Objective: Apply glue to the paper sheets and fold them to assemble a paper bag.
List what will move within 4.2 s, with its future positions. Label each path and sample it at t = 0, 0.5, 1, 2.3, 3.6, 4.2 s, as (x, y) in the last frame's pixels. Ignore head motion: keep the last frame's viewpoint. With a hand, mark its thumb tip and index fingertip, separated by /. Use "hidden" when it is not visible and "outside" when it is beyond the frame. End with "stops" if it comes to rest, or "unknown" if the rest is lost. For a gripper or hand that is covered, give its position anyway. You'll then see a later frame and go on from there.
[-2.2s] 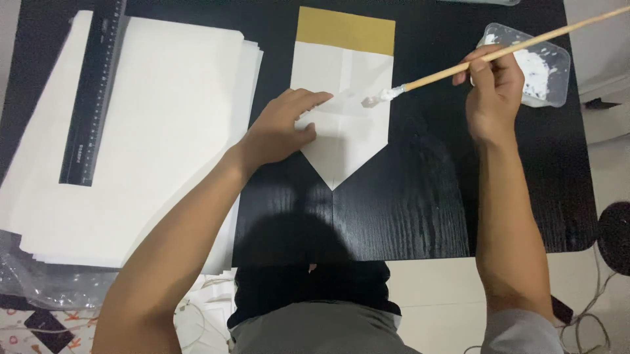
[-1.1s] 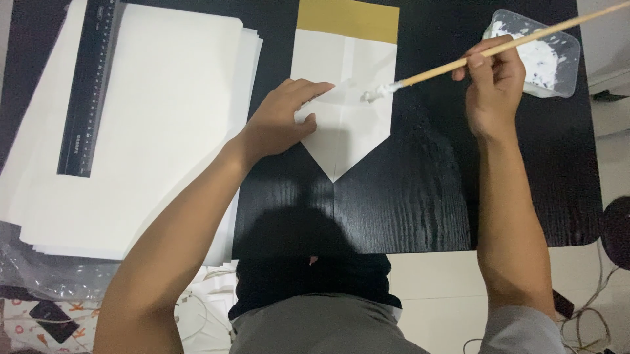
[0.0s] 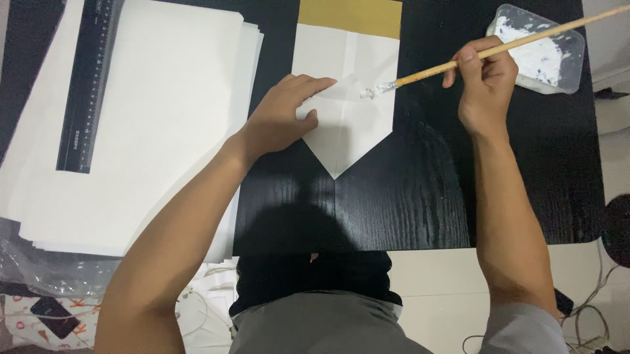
long wooden glue brush: (495, 50) (490, 53) (491, 52) (494, 52) (494, 52) (510, 55)
right hand: (467, 48)/(459, 59) (467, 49)/(460, 57) (467, 47)/(459, 53) (472, 46)/(461, 52) (472, 48)/(464, 56) (492, 47)/(484, 59)

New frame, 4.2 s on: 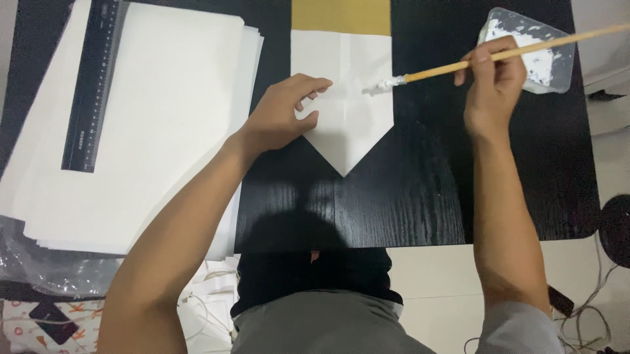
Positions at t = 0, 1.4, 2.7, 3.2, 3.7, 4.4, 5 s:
long wooden glue brush: (500, 55) (446, 150) (440, 150) (428, 159) (406, 173) (383, 181) (390, 183)
right hand: (483, 48)/(476, 60) (415, 120)/(419, 115) (421, 118)/(423, 112) (424, 121)/(421, 121) (397, 132)/(401, 131) (380, 146)/(386, 149) (381, 146)/(384, 150)

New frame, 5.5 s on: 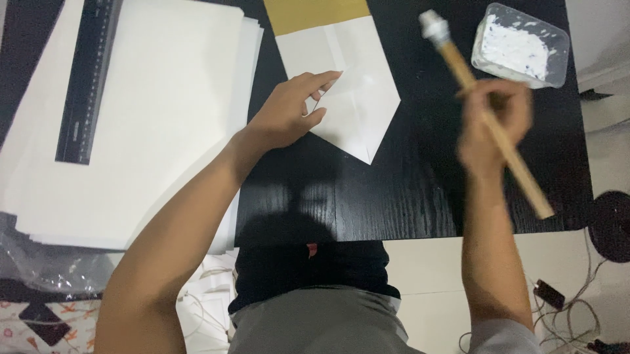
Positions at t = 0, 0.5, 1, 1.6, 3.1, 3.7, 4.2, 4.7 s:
long wooden glue brush: (487, 114) (594, 86) (575, 75) stops
left hand: (320, 110)/(339, 76) (321, 109)/(340, 73) (318, 104)/(337, 76) (322, 100)/(335, 73) (334, 106)/(321, 118) (332, 106)/(323, 115) (321, 102)/(319, 110) (320, 115)/(324, 121)
right hand: (479, 86)/(481, 92) (582, 71)/(572, 82) (533, 103)/(544, 127) (379, 103)/(373, 85) (362, 120)/(353, 117) (360, 117)/(352, 122) (357, 118)/(350, 123) (367, 128)/(352, 124)

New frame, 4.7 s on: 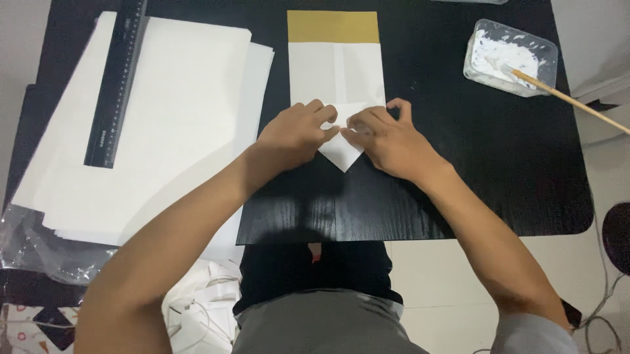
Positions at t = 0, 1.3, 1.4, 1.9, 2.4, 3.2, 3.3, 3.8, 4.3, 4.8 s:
white paper bag with mustard band: (337, 84) (333, 78) (333, 77) (331, 76) (332, 75) (329, 79) (327, 86) (336, 92) (341, 117) (343, 125)
left hand: (319, 130)/(323, 136) (298, 135)/(297, 138) (299, 137)/(297, 140) (304, 149)/(306, 147) (316, 178)/(331, 164) (317, 171)/(330, 155) (316, 175)/(321, 155) (317, 185)/(328, 168) (333, 204)/(327, 189) (324, 188)/(322, 198)
right hand: (364, 142)/(350, 139) (350, 177)/(344, 157) (372, 161)/(365, 136) (364, 168)/(350, 160) (367, 170)/(347, 167) (363, 172)/(355, 146) (362, 177)/(356, 153) (366, 179)/(360, 159) (364, 202)/(366, 182) (367, 190)/(370, 194)

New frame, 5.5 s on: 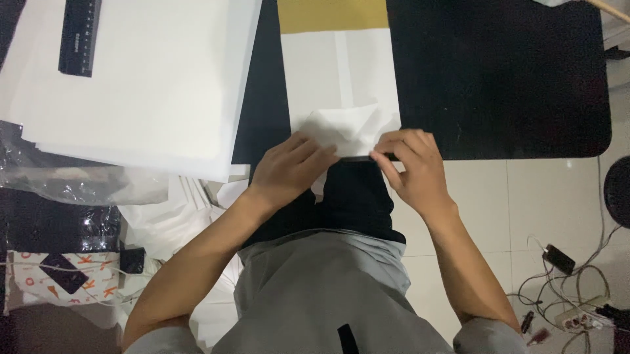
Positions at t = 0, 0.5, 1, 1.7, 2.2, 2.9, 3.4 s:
white paper bag with mustard band: (340, 79) (338, 47) (331, 40) (356, 1) (359, 8) (369, 5) outside
long wooden glue brush: (612, 8) (612, 8) (612, 8) (612, 8) outside outside outside
left hand: (322, 149)/(340, 150) (331, 113)/(353, 101) (335, 109)/(349, 91) (336, 74)/(339, 77) (325, 89)/(329, 88) (326, 85)/(341, 87) (319, 79)/(336, 84)
right hand: (372, 153)/(377, 153) (377, 115)/(380, 108) (362, 143)/(368, 105) (558, 52)/(588, 46) outside outside outside

